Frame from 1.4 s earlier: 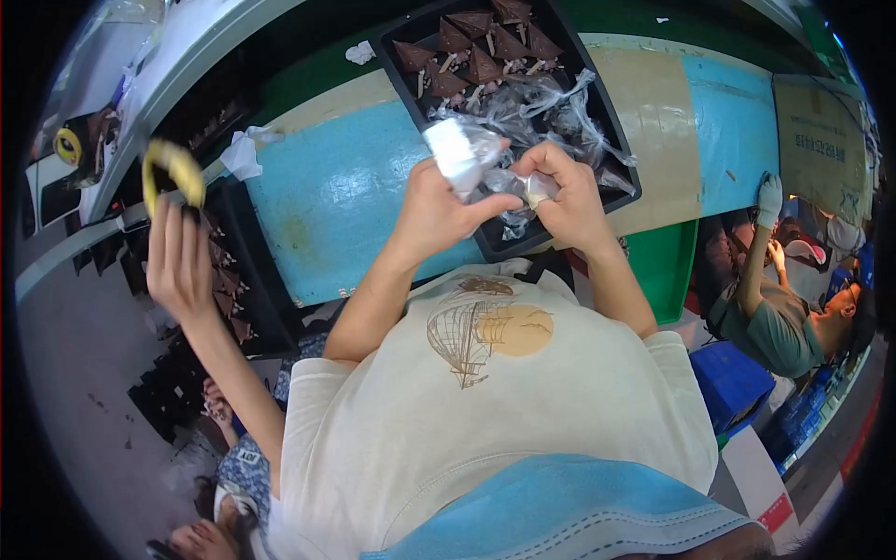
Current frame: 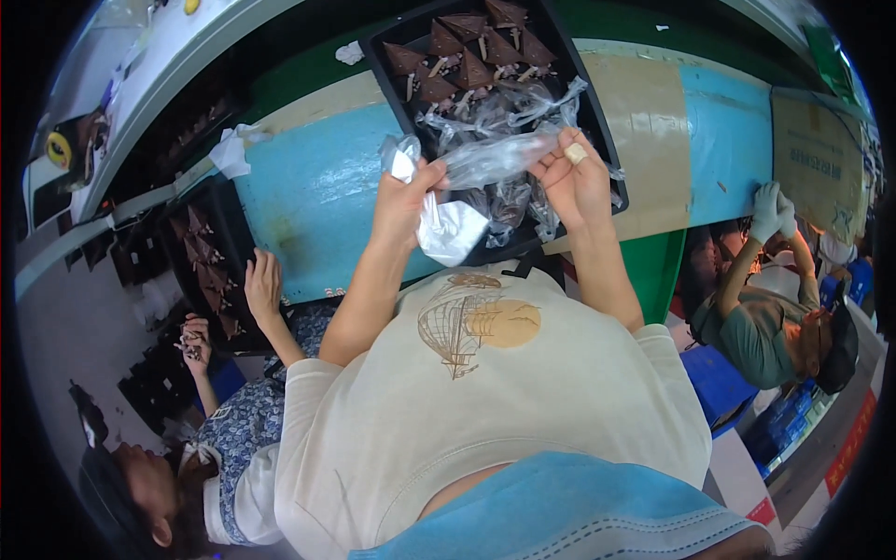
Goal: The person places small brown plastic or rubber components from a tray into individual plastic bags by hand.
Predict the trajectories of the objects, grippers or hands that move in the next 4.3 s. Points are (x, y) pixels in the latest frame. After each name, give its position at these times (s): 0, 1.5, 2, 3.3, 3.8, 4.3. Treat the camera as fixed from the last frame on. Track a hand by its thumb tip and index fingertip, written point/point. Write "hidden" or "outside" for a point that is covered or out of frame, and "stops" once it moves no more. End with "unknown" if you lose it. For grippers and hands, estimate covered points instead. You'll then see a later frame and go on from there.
bundle of clear plastic bags: (437, 217) (427, 218) (438, 222) (425, 229) (430, 210) (469, 221)
brown cone-shaped component: (437, 91) (511, 76) (497, 192) (501, 176) (483, 162) hidden
clear plastic bag: (497, 158) (477, 172) (478, 182) (498, 176) (490, 160) (501, 196)
left hand: (442, 164)/(431, 173) (437, 166)/(432, 169) (457, 182)/(455, 180) (440, 223)/(423, 212) (455, 192)/(450, 159) (497, 223)/(499, 218)
right hand: (564, 139)/(562, 137) (529, 83)/(519, 44) (503, 175)/(498, 179) (555, 178)/(567, 174) (563, 195)/(555, 175) (514, 203)/(509, 188)

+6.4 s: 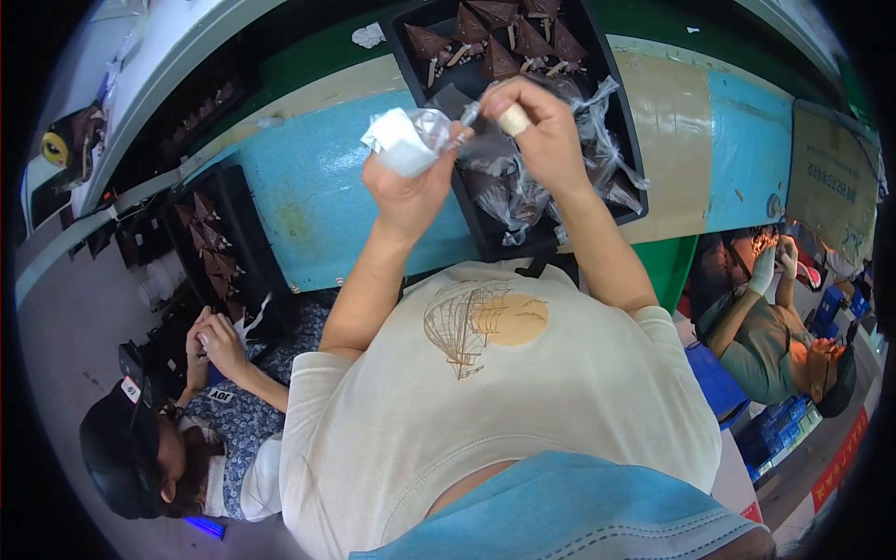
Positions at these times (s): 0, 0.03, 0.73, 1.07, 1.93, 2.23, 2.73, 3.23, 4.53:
bundle of clear plastic bags: (403, 143) (398, 141) (400, 161) (442, 190) (471, 203) (450, 211) (452, 198) (429, 201) (432, 192)
brown cone-shaped component: (483, 140) (482, 135) (459, 87) stops
clear plastic bag: (479, 132) (478, 128) (459, 94) stops
clear plastic bag: hidden hidden hidden hidden (517, 148) (512, 158) (502, 161) (497, 145) (482, 135)
left hand: (454, 142)/(456, 132) (451, 139)/(452, 128) (410, 132)/(405, 120) (403, 139)/(437, 117) (478, 174)/(476, 142) (474, 180)/(479, 160) (485, 168)/(475, 159) (450, 162)/(441, 161) (443, 136)/(443, 137)
right hand: (490, 107)/(486, 112) (492, 100)/(486, 104) (489, 110)/(490, 106) (467, 184)/(470, 177) (540, 133)/(524, 137) (562, 127)/(547, 123) (557, 126)/(583, 107) (559, 125)/(556, 123) (494, 94)/(491, 43)

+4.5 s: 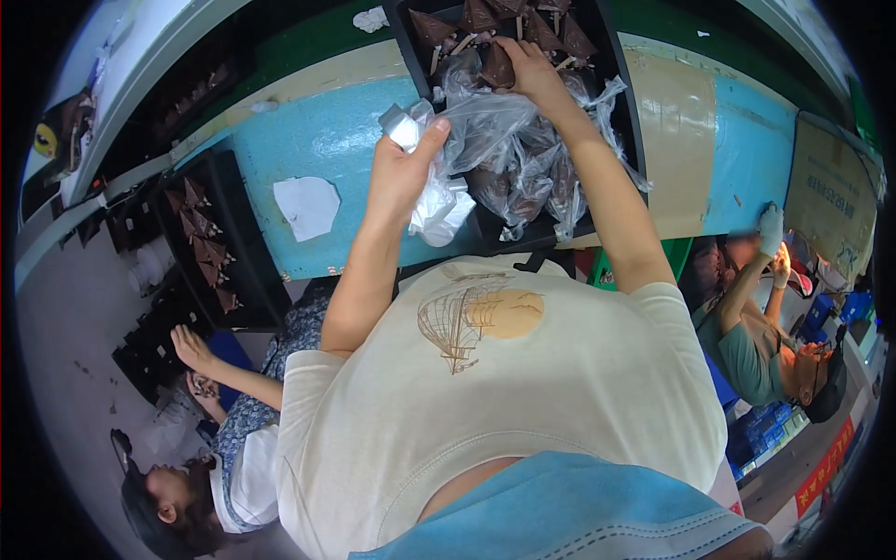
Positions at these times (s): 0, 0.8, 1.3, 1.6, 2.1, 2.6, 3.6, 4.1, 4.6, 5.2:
bundle of clear plastic bags: (433, 185) (444, 202) (472, 166) (470, 204) (442, 204) (485, 216) (439, 161) (451, 134) (438, 145) (469, 220)
brown cone-shaped component: (498, 66) (530, 162) (540, 143) (544, 154) (521, 166) (517, 175) (510, 197) (517, 144) (504, 80) (507, 81)
clear plastic bag: (487, 129) (499, 141) (521, 130) (530, 143) (524, 167) (538, 208) (506, 188) (516, 135) (504, 86) (506, 84)
left hand: (447, 128)/(446, 129) (471, 152)/(477, 142) (513, 172)/(521, 155) (507, 185)/(503, 167) (482, 190)/(471, 156) (520, 219)/(523, 204) (496, 185)/(495, 171) (497, 129)/(502, 116) (451, 101)/(447, 87) (498, 185)/(499, 145)
right hand: (499, 86)/(500, 34) (556, 136)/(518, 120) (530, 138)/(558, 141) (560, 128)/(561, 139) (573, 172)/(578, 179) (545, 214)/(538, 193) (519, 192)/(521, 141) (536, 112)/(526, 115) (539, 98)/(553, 87) (554, 163)/(535, 154)

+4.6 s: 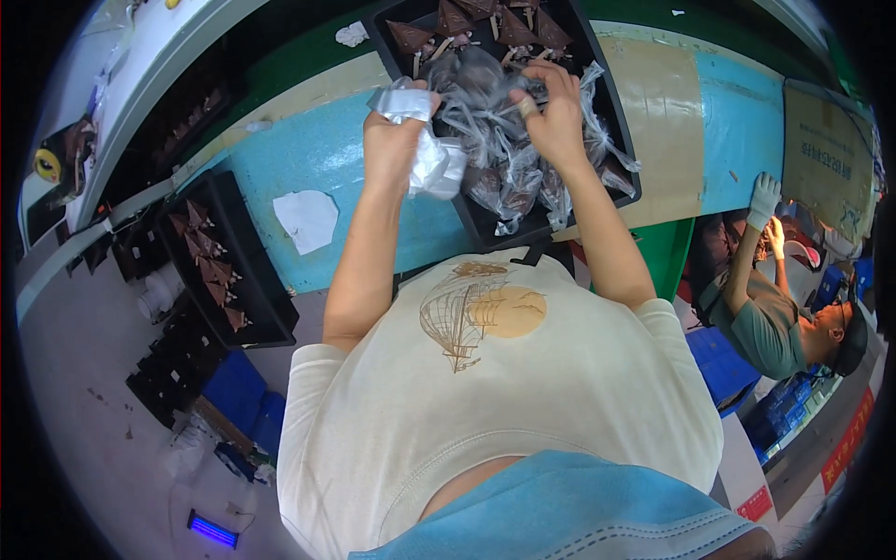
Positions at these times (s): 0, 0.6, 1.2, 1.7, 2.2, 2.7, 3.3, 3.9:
bundle of clear plastic bags: (424, 146) (458, 213) (471, 234) (475, 222) (482, 218) (471, 224) (433, 194) (428, 139)
clear plastic bag: hidden (507, 147) (545, 142) (534, 123) (517, 124) (504, 137) (513, 131) (508, 139)
left hand: (431, 101)/(427, 89) (481, 174)/(480, 137) (463, 147)/(497, 148) (474, 146)/(490, 142) (503, 164)/(493, 148) (487, 169)/(483, 153) (444, 163)/(436, 162) (458, 127)/(457, 129)
right hand: (517, 90)/(529, 77) (534, 147)/(515, 142) (587, 132)/(573, 120) (579, 132)/(572, 113) (505, 187)/(515, 155) (507, 171)/(510, 163) (593, 109)/(592, 108) (560, 95)/(565, 91)

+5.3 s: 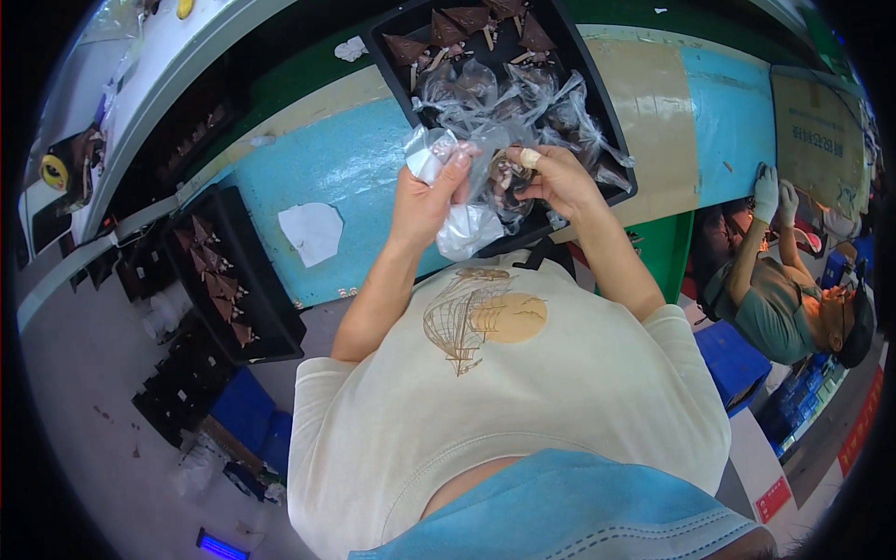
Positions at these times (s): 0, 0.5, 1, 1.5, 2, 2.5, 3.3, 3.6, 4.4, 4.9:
bundle of clear plastic bags: (455, 203) (457, 223) (453, 183) (473, 212) (463, 219) (461, 231) (488, 241) (495, 256) (462, 253) (469, 229)
brown cone-shaped component: (507, 175) (531, 164) (524, 170) hidden hidden hidden hidden hidden hidden hidden
clear plastic bag: (493, 157) (506, 155) (523, 166) (523, 181) (511, 200) (513, 204) (543, 195) (518, 211) (513, 230) (516, 215)
left hand: (468, 161)/(478, 159) (459, 168)/(469, 178) (486, 177)/(482, 147) (517, 184)/(519, 186) (511, 188)/(513, 198) (517, 199)/(519, 210) (530, 228)/(533, 226) (532, 250)/(532, 250) (509, 233)/(509, 236) (509, 204)/(514, 194)
right hand: (516, 149)/(509, 159) (554, 140)/(550, 161) (569, 167)/(580, 158) (522, 173)/(512, 150) (522, 174)/(521, 177) (523, 177)/(524, 183) (544, 178)/(537, 168) (518, 181)/(517, 166) (527, 219)/(518, 222) (527, 226)/(533, 215)

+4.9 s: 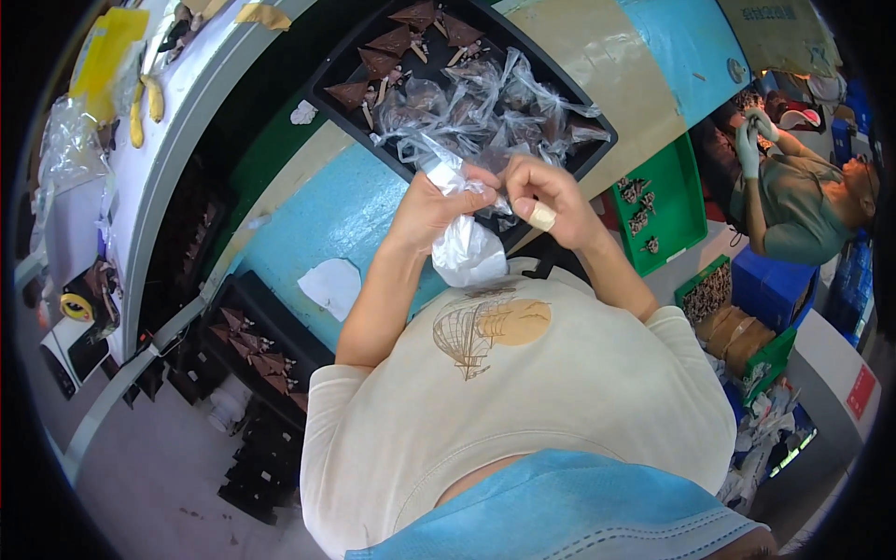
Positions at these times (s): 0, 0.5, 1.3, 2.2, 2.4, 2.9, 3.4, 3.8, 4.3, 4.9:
bundle of clear plastic bags: (462, 232) (416, 192) (415, 147) (479, 184) (474, 182) (460, 199) (468, 194) (468, 191) (430, 204) (435, 176)
brown cone-shaped component: hidden (486, 186) (447, 76) (423, 93) stops
clear plastic bag: (500, 203) (483, 178) (446, 71) (421, 89) stops
clear plastic bag: hidden hidden hidden (483, 126) (483, 127) (488, 125) (466, 155) (476, 155) (478, 134) (486, 125)
left hand: (490, 196)/(492, 185) (466, 172)/(461, 157) (404, 107)/(398, 109) (475, 153)/(455, 138) (463, 153)/(451, 135) (458, 167)/(454, 158) (474, 156)/(458, 158) (466, 155)/(457, 158) (439, 176)/(438, 181) (441, 136)/(435, 143)
right hand: (515, 210)/(516, 197) (502, 182)/(503, 172) (479, 39)/(479, 38) (500, 114)/(496, 119) (498, 110)/(498, 124) (514, 71)/(505, 82) (488, 174)/(482, 149) (496, 133)/(489, 121) (522, 78)/(522, 78) (504, 87)/(494, 56)

